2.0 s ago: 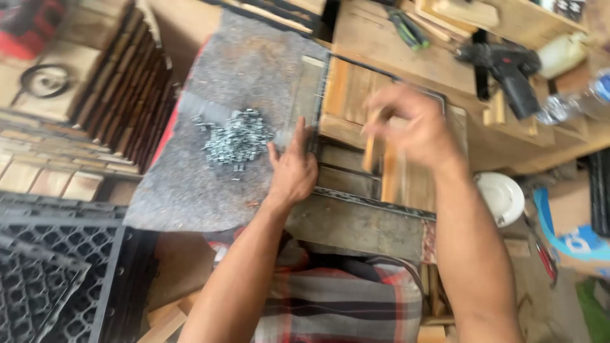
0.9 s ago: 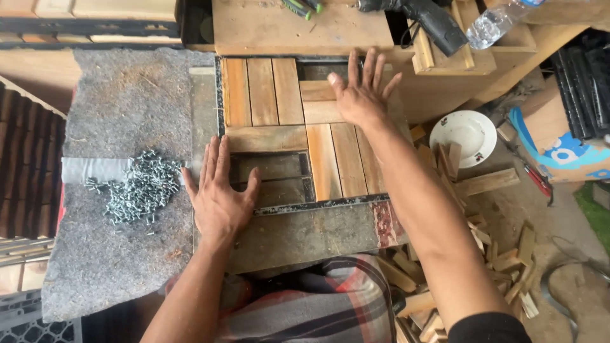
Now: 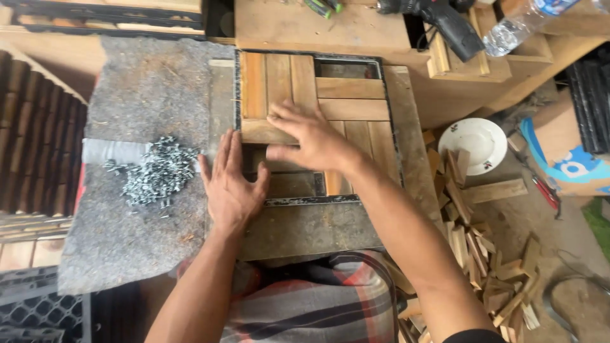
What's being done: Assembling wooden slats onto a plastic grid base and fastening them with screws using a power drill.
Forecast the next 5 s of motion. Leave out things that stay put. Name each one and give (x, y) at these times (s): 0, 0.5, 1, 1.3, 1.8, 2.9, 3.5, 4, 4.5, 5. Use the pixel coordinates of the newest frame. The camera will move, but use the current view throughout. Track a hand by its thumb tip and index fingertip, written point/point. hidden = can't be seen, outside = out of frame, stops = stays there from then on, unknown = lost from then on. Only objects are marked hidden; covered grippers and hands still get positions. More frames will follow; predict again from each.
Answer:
grey-streaked wooden slat: (267, 131) (343, 96) (348, 72) (340, 69) (349, 67) stops
reddish-brown wooden slat: hidden hidden hidden hidden hidden (447, 211) (389, 225) (295, 133) (283, 131) (283, 131)
left hand: (264, 166)/(237, 132) (261, 164)/(243, 136) (259, 167)/(243, 139) (260, 165)/(244, 138) (261, 164)/(253, 143) (255, 166)/(234, 167) (398, 251)/(413, 212) (302, 148)/(306, 127) (265, 145)/(251, 113) (302, 176)/(283, 125)
right hand: (265, 155)/(268, 121) (332, 77)/(353, 97) (363, 86)/(354, 73) (330, 97)/(341, 73) (308, 202)/(306, 163) (456, 225)/(452, 229) (383, 264)/(380, 232) (339, 256)/(335, 221) (327, 160)/(323, 130) (322, 155)/(312, 127)

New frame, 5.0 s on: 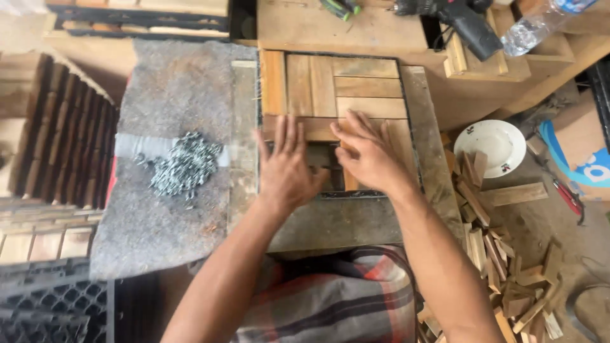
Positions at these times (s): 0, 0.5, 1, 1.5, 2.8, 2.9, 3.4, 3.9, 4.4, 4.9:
orange wooden slat: hidden hidden hidden hidden (547, 242) (563, 246) (357, 161) (282, 157) (299, 151) (301, 154)
pale yellow wooden slat: hidden hidden hidden hidden (499, 224) (503, 224) (235, 151) (231, 161) (241, 149) (259, 153)
left hand: (321, 174)/(303, 123) (350, 172)/(326, 128) (344, 175)/(323, 128) (350, 178)/(334, 130) (360, 175)/(354, 143) (394, 209)/(397, 182) (250, 132)/(228, 134) (251, 159)/(232, 149) (261, 151)/(243, 145) (274, 169)/(253, 150)
right hand: (340, 154)/(331, 126) (416, 150)/(428, 127) (469, 251)/(472, 245) (447, 214)/(444, 215) (487, 256)/(490, 259) (490, 262)/(501, 246) (352, 182)/(376, 148) (311, 168)/(304, 162) (316, 173)/(317, 137) (323, 167)/(322, 153)

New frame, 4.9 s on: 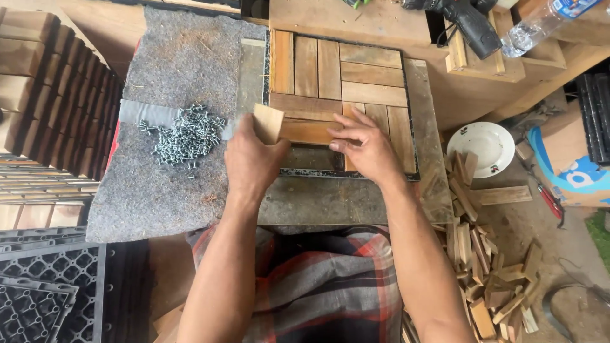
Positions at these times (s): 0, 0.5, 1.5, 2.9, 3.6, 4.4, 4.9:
reddish-brown wooden slat: (306, 108) (306, 108) (306, 108) (306, 108) (286, 108) hidden hidden
pale yellow wooden slat: (268, 129) (266, 143) (310, 153) (305, 158) (313, 161) stops
left hand: (282, 144)/(261, 126) (283, 150)/(265, 133) (316, 167)/(311, 138) (291, 161)/(271, 128) (286, 143)/(268, 130) unknown
right hand: (328, 147)/(327, 134) (335, 156)/(336, 129) (319, 166)/(335, 120) (326, 169)/(339, 133) (288, 109)/(268, 108) (481, 152)/(494, 127) (439, 200)/(453, 198)

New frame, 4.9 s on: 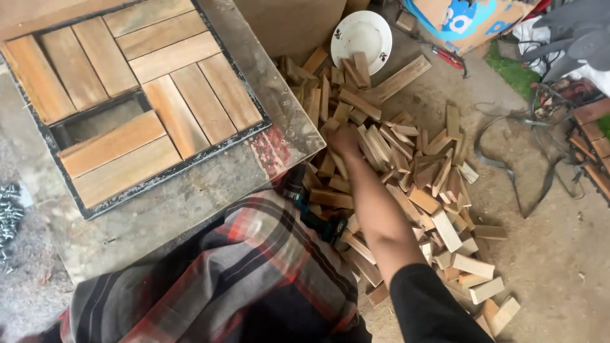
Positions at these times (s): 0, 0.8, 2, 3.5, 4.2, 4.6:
pale wooden slat with knot: (332, 125) (259, 203) (111, 147) stops
black square jig frame: (139, 93) (139, 93) (139, 93) (156, 125) (170, 126) (170, 126)
right hand: (329, 128)/(343, 117) (312, 235)/(306, 235) (144, 135)/(139, 97) (178, 131)/(206, 88) (181, 132)/(194, 93) (193, 145)/(194, 107)

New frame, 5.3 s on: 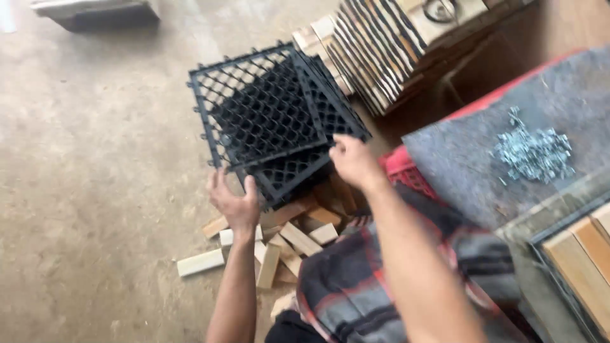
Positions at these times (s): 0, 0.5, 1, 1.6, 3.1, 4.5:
black plastic grid base: (259, 107) (272, 117) (265, 81) outside outside outside
left hand: (248, 181)/(225, 174) (264, 182)/(253, 178) (150, 173)/(176, 131) (585, 211)/(598, 184) (562, 266)/(579, 216) (608, 313)/outside
right hand: (331, 156)/(332, 143) (299, 167)/(309, 159) (368, 161)/(373, 126) outside outside outside

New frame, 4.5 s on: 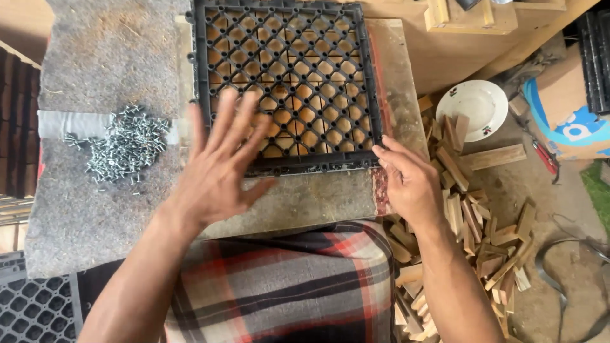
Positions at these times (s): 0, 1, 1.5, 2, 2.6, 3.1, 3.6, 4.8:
left hand: (279, 186)/(268, 112) (290, 85)/(247, 35) (288, 89)/(241, 37) (254, 42)/(198, 9) (259, 49)/(200, 14) (293, 140)/(249, 85) (295, 143)/(253, 91) (378, 200)/(371, 129)
right hand: (384, 164)/(374, 149) (315, 119)/(321, 80) (306, 33)/(323, 7) (303, 34)/(320, 6) (327, 72)/(348, 37) (317, 106)/(338, 67) (428, 168)/(441, 141) (434, 243)/(450, 222)

